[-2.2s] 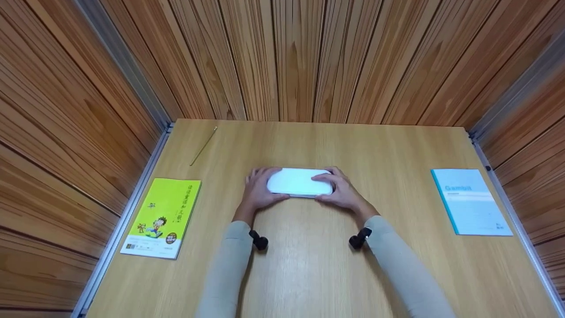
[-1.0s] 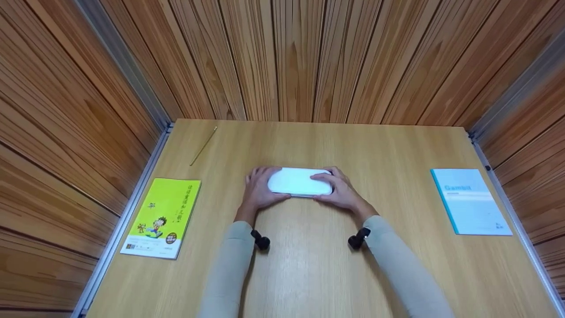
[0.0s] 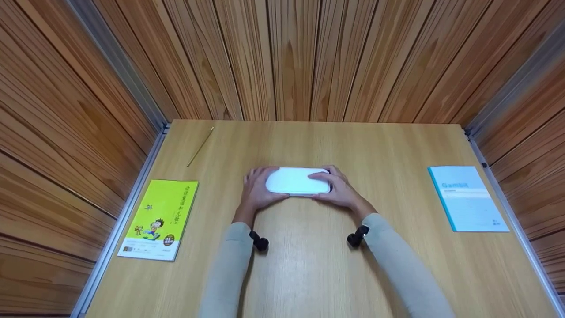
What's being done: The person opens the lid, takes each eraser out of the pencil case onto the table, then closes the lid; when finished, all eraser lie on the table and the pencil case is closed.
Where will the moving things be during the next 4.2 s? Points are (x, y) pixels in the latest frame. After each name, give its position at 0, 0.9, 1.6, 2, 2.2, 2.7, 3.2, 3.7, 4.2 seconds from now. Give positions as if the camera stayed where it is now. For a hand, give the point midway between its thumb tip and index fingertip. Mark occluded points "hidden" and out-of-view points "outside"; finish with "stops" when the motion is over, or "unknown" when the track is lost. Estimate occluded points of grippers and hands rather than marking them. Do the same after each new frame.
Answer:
right hand: (313, 187) (314, 187) (316, 183) (320, 177) (322, 173) (324, 166) (323, 158) (324, 156) (329, 161)

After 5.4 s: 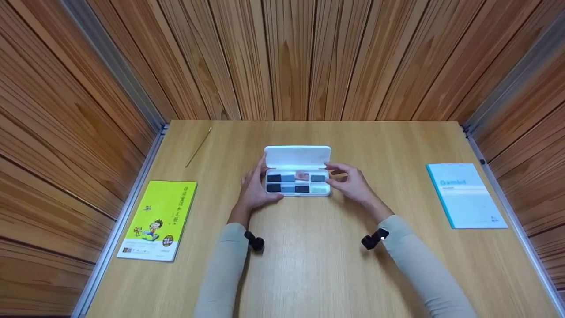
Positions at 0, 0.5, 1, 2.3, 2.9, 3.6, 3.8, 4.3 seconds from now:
right hand: (330, 173) (321, 175) (318, 177) (317, 178) (316, 180) (322, 178) (322, 178) (327, 172)

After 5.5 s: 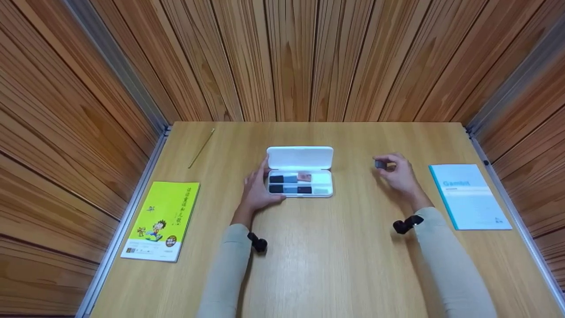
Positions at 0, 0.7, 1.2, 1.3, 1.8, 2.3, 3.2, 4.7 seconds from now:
dark gray eraser: (380, 164) (391, 172) stops
right hand: (381, 164) (393, 171) (392, 171) (392, 171) (394, 168) (378, 177) (329, 180) (305, 179)

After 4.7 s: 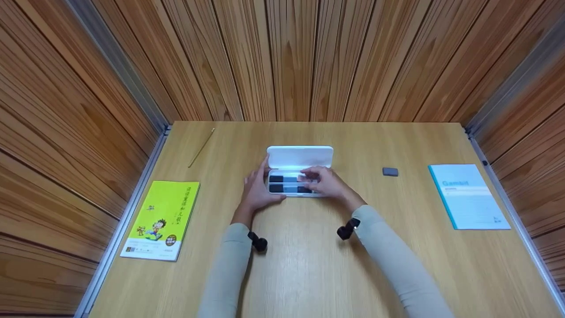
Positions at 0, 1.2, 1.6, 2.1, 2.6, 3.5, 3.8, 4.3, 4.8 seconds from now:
pink patterned eraser: (304, 178) (305, 176) (306, 176) (307, 172) (314, 173) (343, 171) (355, 169) (368, 171) (384, 178)
right hand: (305, 179) (306, 179) (307, 179) (309, 174) (316, 174) (346, 171) (358, 170) (372, 171) (386, 177)

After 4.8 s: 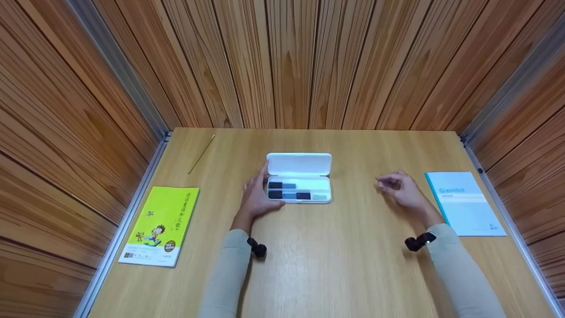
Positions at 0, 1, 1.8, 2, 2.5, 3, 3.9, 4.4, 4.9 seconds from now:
right hand: (384, 184) (387, 190) (377, 189) (371, 189) (347, 188) (326, 186) (297, 183) (292, 184) (291, 185)

